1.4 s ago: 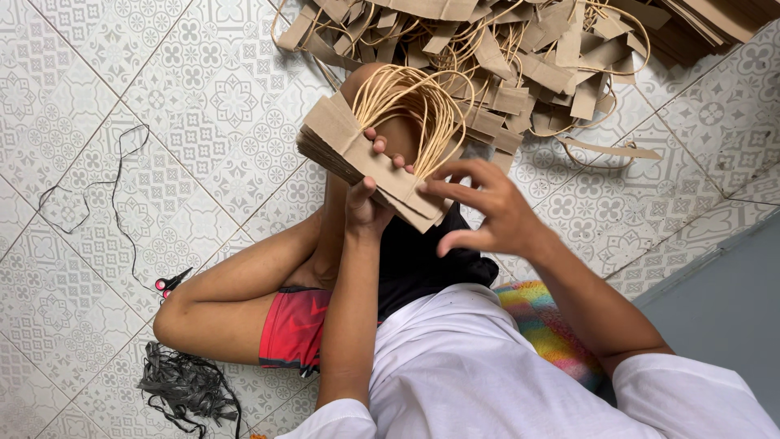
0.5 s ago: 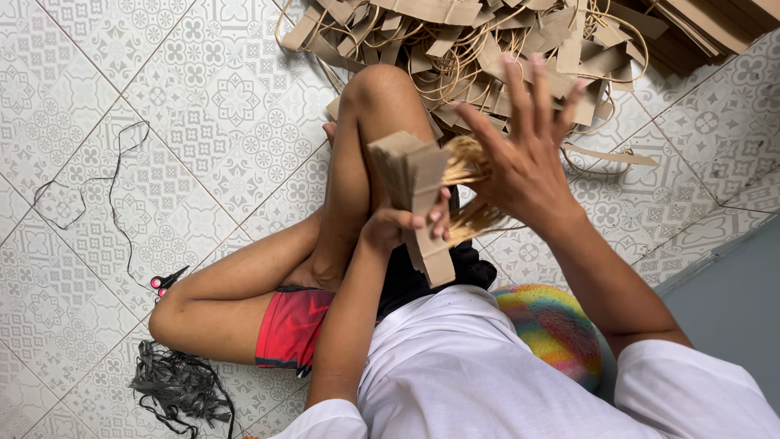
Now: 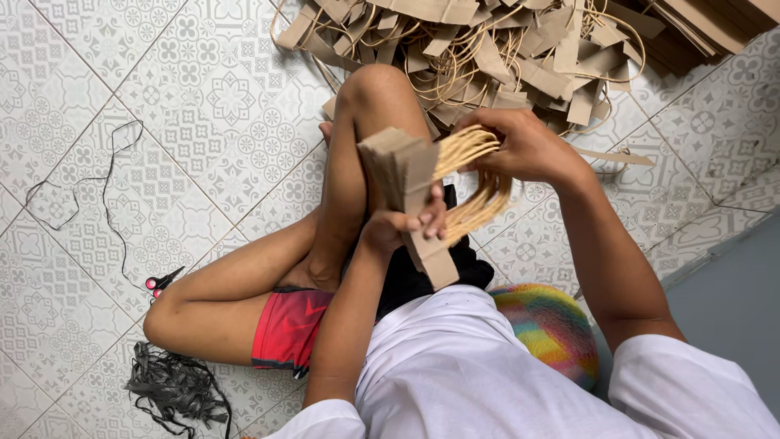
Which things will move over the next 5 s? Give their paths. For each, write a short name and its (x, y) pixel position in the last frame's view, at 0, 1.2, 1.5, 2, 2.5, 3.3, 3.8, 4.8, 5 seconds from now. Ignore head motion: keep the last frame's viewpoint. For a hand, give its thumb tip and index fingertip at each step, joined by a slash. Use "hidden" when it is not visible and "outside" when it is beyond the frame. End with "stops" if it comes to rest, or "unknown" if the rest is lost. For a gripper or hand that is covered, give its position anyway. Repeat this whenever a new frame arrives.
bundle of paper bag handles: (429, 195) (395, 205) (392, 195) (409, 184) (413, 202) (395, 193) (412, 201) (426, 202) (421, 199)
left hand: (417, 230)/(437, 192) (351, 218)/(370, 183) (358, 211)/(368, 172) (382, 201)/(392, 166) (387, 226)/(399, 185) (377, 226)/(390, 181) (398, 219)/(424, 192) (417, 234)/(430, 207) (402, 223)/(419, 201)
right hand: (464, 175)/(454, 136) (530, 187)/(472, 124) (501, 200)/(484, 148) (531, 181)/(496, 157) (560, 193)/(520, 174) (481, 167)/(483, 152) (453, 184)/(451, 108) (459, 187)/(453, 172) (474, 169)/(429, 130)

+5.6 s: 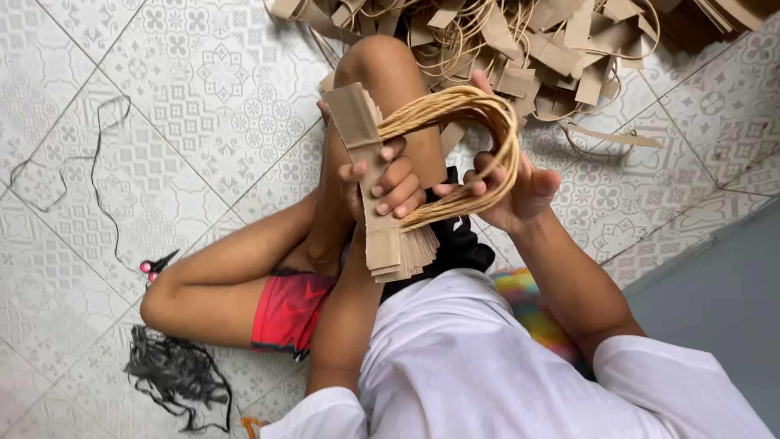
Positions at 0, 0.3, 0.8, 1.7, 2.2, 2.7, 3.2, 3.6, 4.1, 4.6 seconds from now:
bundle of paper bag handles: (402, 177) (422, 187) (436, 160) (473, 178) (431, 129) (414, 96) (410, 100) (384, 68) (419, 22) (411, 58)
paper bag handle: hidden hidden hidden hidden hidden outside outside outside outside (423, 73)
left hand: (361, 179)/(386, 166) (387, 194)/(406, 181) (434, 199)/(449, 159) (498, 226)/(497, 193) (431, 153)/(436, 134) (404, 109)/(414, 98) (405, 108)/(417, 95) (359, 70)/(378, 58) (404, 30)/(423, 19) (396, 83)/(430, 60)
right hand: (546, 182)/(473, 86) (558, 177)/(527, 74) (596, 106)/(604, 68) (456, 163)/(464, 110) (547, 23)/(542, 20) outside outside outside outside outside

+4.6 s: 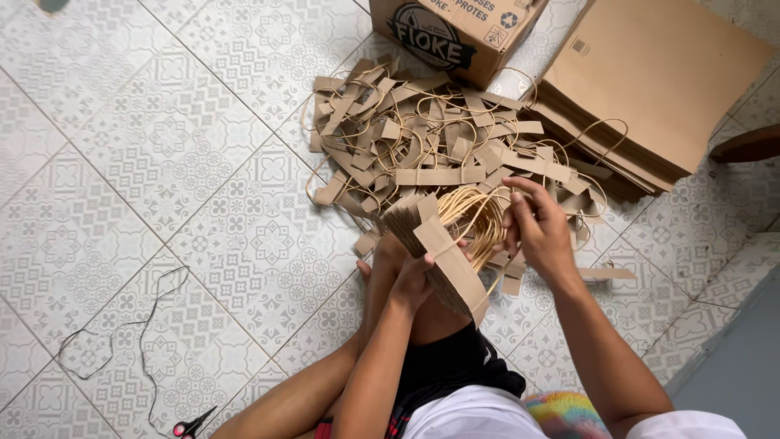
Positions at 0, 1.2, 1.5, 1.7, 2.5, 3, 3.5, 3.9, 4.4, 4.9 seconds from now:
bundle of paper bag handles: (441, 241) (426, 433) (379, 430) (346, 401) (339, 350) (345, 362) (355, 371) (384, 397) (396, 407) (397, 411)
paper bag handle: (457, 259) outside outside hidden hidden hidden hidden hidden hidden hidden
left hand: (436, 263)/(453, 238) outside/(424, 369) outside/(375, 388) (320, 413)/(342, 356) (304, 358)/(332, 318) (320, 377)/(358, 340) (348, 402)/(368, 345) (393, 419)/(394, 390) outside/(422, 410) outside/(424, 417)
right hand: (519, 198)/(507, 183) outside outside outside outside/(368, 429) outside outside outside/(402, 400) outside/(375, 365) outside/(371, 414)

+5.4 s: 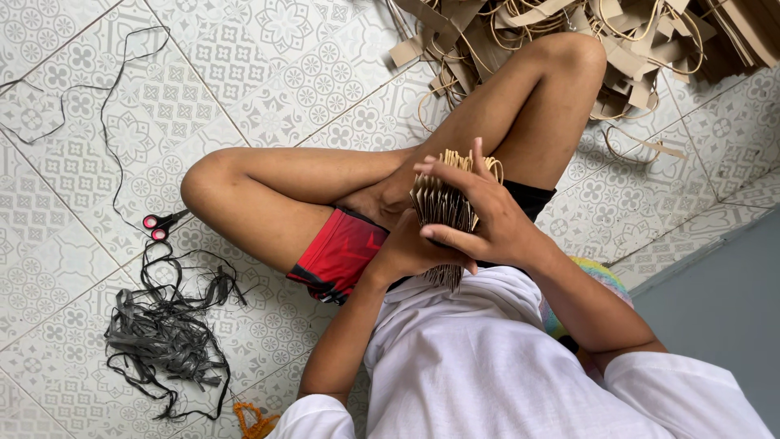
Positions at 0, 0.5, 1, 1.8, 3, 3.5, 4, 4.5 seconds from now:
bundle of paper bag handles: (448, 205) (460, 205) (574, 154) (553, 49) (566, 65) (597, 65) (588, 145) (607, 124)
paper bag handle: hidden hidden hidden (664, 4) (604, 71) (602, 80) hidden hidden
left hand: (483, 256)/(472, 219) (479, 265)/(475, 224) (572, 193)/(574, 172) (527, 38)/(537, 33) (579, 90)/(571, 58) (594, 104)/(604, 72) (562, 210)/(572, 175) (574, 161)/(578, 147)
right hand: (423, 230)/(424, 169) (428, 227)/(427, 189) (595, 173)/(625, 74) (659, 27)/(656, 26) (692, 59)/(716, 42) (602, 115)/(613, 75) (572, 138)/(593, 91) (604, 151)/(654, 51)

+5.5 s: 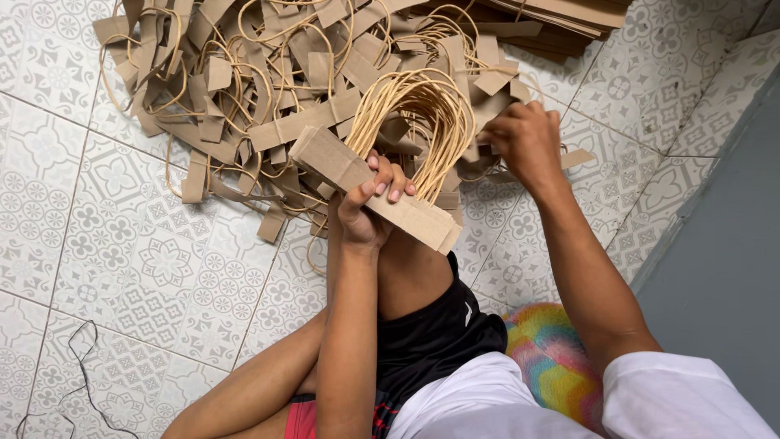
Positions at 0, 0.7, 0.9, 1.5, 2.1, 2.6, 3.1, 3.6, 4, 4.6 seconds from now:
bundle of paper bag handles: (390, 168) (391, 178) (385, 183) (372, 179) (376, 184) (376, 186) (369, 176) (400, 163) (399, 161) (408, 158)
paper bag handle: (490, 128) (418, 161) (396, 184) (380, 182) hidden hidden hidden hidden hidden hidden
paper bag handle: (567, 161) (567, 161) (567, 161) (567, 161) (567, 161) (567, 161) (567, 161) (567, 161) (541, 165) (593, 131)
left hand: (372, 187)/(373, 166) (389, 214)/(416, 153) (383, 214)/(404, 164) (376, 201)/(390, 176) (382, 200)/(392, 181) (377, 204)/(389, 184) (354, 207)/(370, 167) (390, 190)/(397, 156) (387, 192)/(392, 158) (403, 182)/(407, 154)
right hand: (483, 141)/(489, 136) (469, 192)/(466, 190) (440, 206)/(436, 209) (431, 245)/(440, 218) (434, 242)/(444, 205) (428, 239)/(427, 210) (429, 235)/(418, 225) (489, 218)/(481, 189) (525, 183)/(519, 165) (607, 185)/(572, 171)

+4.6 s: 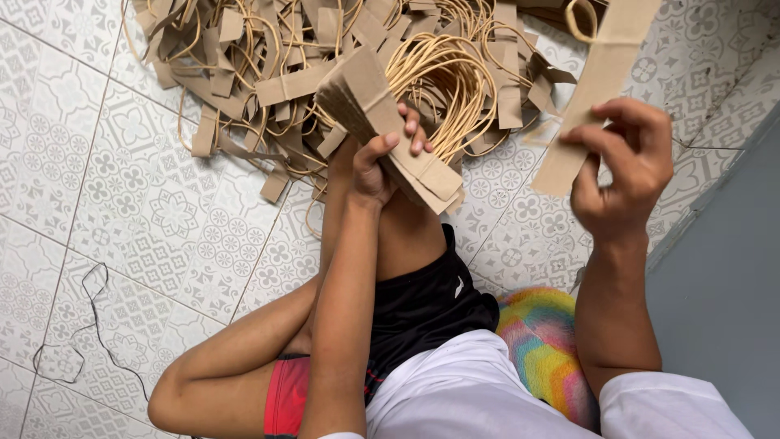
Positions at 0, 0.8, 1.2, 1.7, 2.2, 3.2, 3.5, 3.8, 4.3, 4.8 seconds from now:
bundle of paper bag handles: (402, 116) (371, 126) (364, 135) (370, 146) (375, 159) (368, 148) (370, 144) (381, 148) (388, 172) (422, 210)
paper bag handle: (595, 95) (382, 119) (381, 124) hidden hidden hidden hidden hidden hidden hidden
left hand: (395, 139)/(403, 113) (389, 150)/(399, 126) (394, 153)/(392, 134) (383, 173)/(388, 145) (366, 178)/(384, 154) (330, 153)/(367, 140) (335, 154)/(371, 130) (348, 156)/(379, 137) (368, 212)/(399, 168) (409, 255)/(429, 196)
right hand: (602, 151)/(565, 134) (403, 185)/(354, 176) (408, 180)/(379, 144) (392, 158)/(384, 147) (435, 76)/(404, 61) (432, 110)/(441, 73) (455, 135)/(464, 116) (465, 121)/(465, 106) (457, 142)/(440, 105) (455, 171)/(431, 152)

